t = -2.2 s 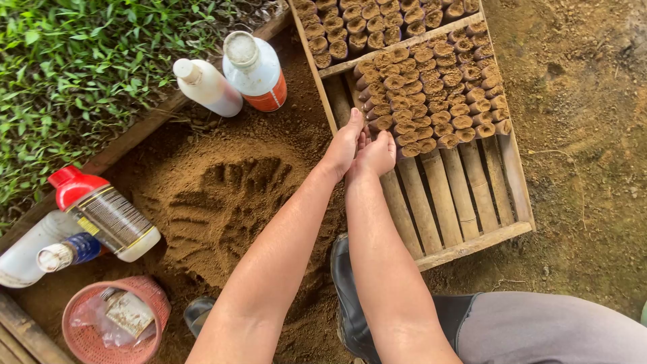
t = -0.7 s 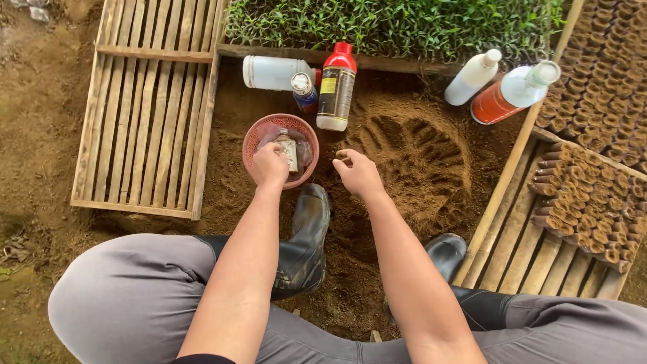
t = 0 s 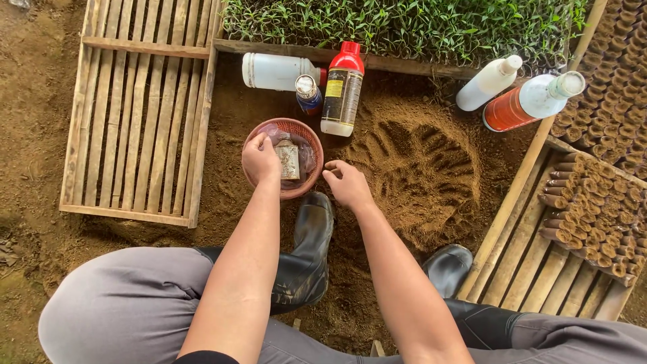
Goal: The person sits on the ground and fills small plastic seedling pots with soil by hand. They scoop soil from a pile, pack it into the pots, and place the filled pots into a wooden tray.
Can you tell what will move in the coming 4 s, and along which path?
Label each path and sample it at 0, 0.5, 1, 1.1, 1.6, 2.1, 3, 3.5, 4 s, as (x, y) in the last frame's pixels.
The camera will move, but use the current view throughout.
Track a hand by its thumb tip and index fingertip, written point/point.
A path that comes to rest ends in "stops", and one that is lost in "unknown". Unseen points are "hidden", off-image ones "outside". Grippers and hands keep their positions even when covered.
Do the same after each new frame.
small clear plastic seedling bag: hidden (350, 160) (392, 192) (401, 195) (419, 205) (416, 204) (409, 196) stops
left hand: (267, 141)/(265, 135) (346, 160)/(345, 159) (393, 204)/(391, 195) (399, 200)/(400, 199) (416, 215)/(414, 214) (412, 208)/(413, 203) (404, 197)/(407, 184) (406, 196)/(410, 186) (408, 197)/(410, 190)
right hand: (325, 173)/(325, 166) (347, 162)/(336, 136) (403, 198)/(398, 192) (406, 205)/(404, 199) (424, 211)/(418, 201) (418, 207)/(416, 203) (410, 204)/(410, 201) stops

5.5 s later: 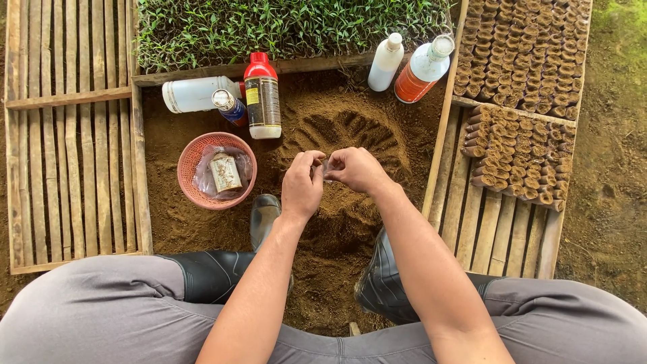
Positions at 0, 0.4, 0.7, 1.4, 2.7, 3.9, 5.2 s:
left hand: (319, 168)/(324, 157) (323, 173)/(324, 158) (325, 168)/(322, 161) (320, 177)/(325, 170) (326, 206)/(321, 183) (327, 204)/(322, 179) (317, 199)/(320, 179)
right hand: (326, 177)/(328, 175) (327, 175)/(327, 172) (325, 172)/(324, 169) (335, 210)/(330, 191) (336, 182)/(332, 181) (348, 177)/(340, 180) (333, 189)/(332, 189)

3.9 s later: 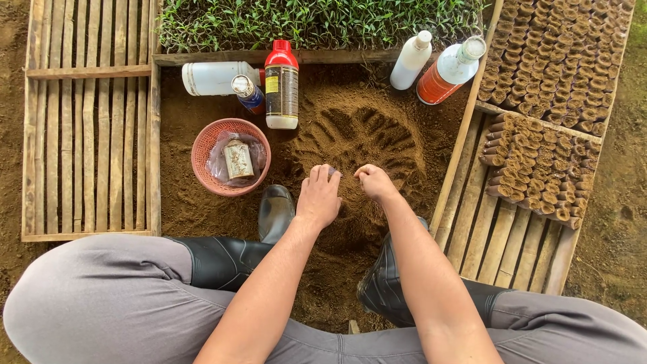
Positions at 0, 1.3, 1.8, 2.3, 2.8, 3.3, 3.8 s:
left hand: (340, 200)/(337, 175) (329, 194)/(334, 174) (332, 196)/(334, 174) (334, 196)/(335, 173) (338, 197)/(336, 171) (340, 196)/(338, 165) (328, 195)/(333, 168)
right hand: (363, 175)/(354, 177) (346, 185)/(345, 186) (354, 183)/(341, 177) (349, 193)/(346, 192) (345, 179)/(348, 186) (338, 183)/(338, 187) (344, 196)/(340, 190)

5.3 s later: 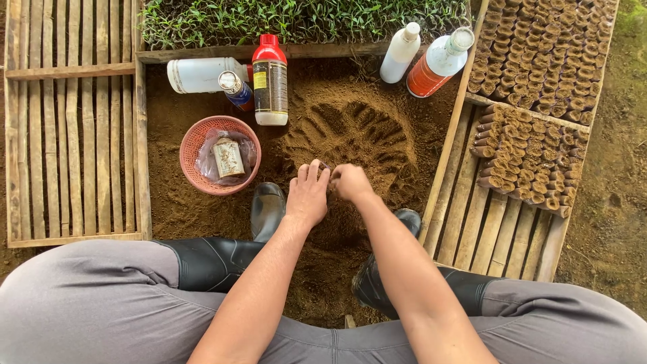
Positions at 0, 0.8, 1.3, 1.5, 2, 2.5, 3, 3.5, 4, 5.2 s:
small clear plastic seedling bag: (323, 168) (328, 166) (340, 172) (334, 176) (319, 174) (324, 172) (329, 176) (328, 177) (327, 177) (316, 170)
left hand: (319, 194)/(327, 172) (317, 194)/(330, 181) (338, 179)/(344, 182) (319, 160)/(318, 150) (296, 151)/(328, 157) (304, 148)/(335, 157) (309, 149)/(337, 155) (316, 151)/(336, 158) (315, 150)/(335, 158) (320, 176)/(321, 158)
right hand: (335, 184)/(330, 182) (328, 169)/(324, 159) (341, 173)/(332, 170) (342, 175)/(328, 171) (321, 169)/(320, 168) (326, 178)/(328, 165) (326, 171)/(330, 160) (327, 180)/(330, 163) (327, 179)/(328, 165) (335, 189)/(335, 182)

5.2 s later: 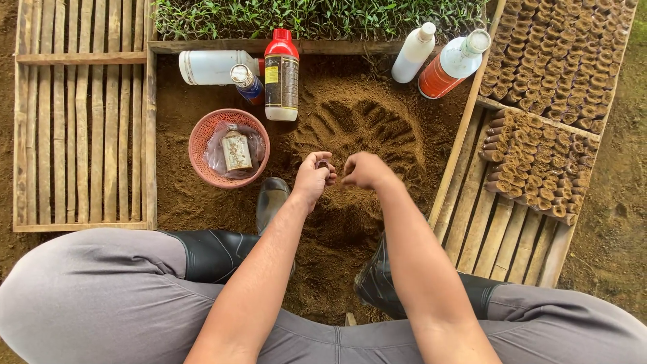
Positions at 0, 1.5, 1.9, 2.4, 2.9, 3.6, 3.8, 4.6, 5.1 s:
small clear plastic seedling bag: (323, 168) (330, 171) (332, 170) (336, 169) (340, 172) stops
left hand: (327, 174)/(329, 156) (309, 144)/(338, 157) (314, 144)/(341, 156) (317, 145)/(344, 155) (322, 146)/(350, 155) (319, 146)/(350, 156) (321, 146)/(350, 156) (331, 149)/(354, 158) (324, 148)/(356, 159)
right hand: (342, 187)/(343, 181) (344, 170)/(335, 169) (340, 165)/(339, 158) (347, 167)/(345, 155) (348, 168)/(347, 158) (343, 174)/(347, 160) (343, 173)/(344, 161) (340, 168)/(346, 164) (345, 180)/(351, 164)

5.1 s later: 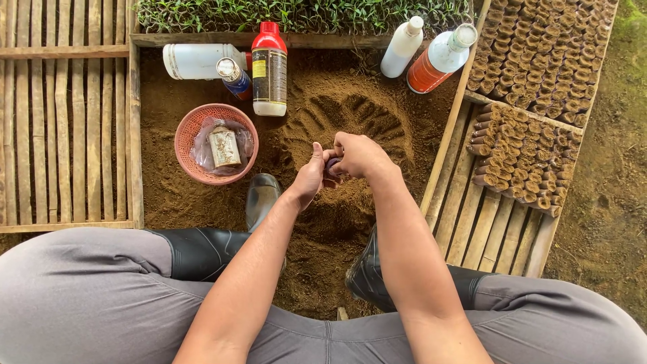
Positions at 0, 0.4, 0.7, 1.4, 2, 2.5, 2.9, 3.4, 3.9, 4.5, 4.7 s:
small clear plastic seedling bag: (333, 167) (329, 172) (330, 171) (321, 170) (318, 169) (321, 171) (322, 172) (324, 170) (325, 169) (321, 164) (320, 163)
left hand: (313, 142)/(345, 153) (314, 140)/(337, 162) (315, 141)/(339, 159) (318, 162)/(325, 158) (316, 159)/(324, 156) (309, 143)/(326, 161) (308, 143)/(328, 160) (301, 141)/(332, 157) (302, 142)/(335, 155) (322, 161)/(325, 149) (321, 166)/(325, 149)
right hand: (334, 174)/(340, 159) (329, 174)/(336, 166) (328, 175)/(338, 163) (333, 187)/(338, 190) (336, 174)/(334, 175) (329, 163)/(319, 164) (330, 167)/(317, 171) (328, 162)/(328, 156) (324, 170)/(335, 158) (322, 187)/(324, 188) (318, 188)/(325, 189)

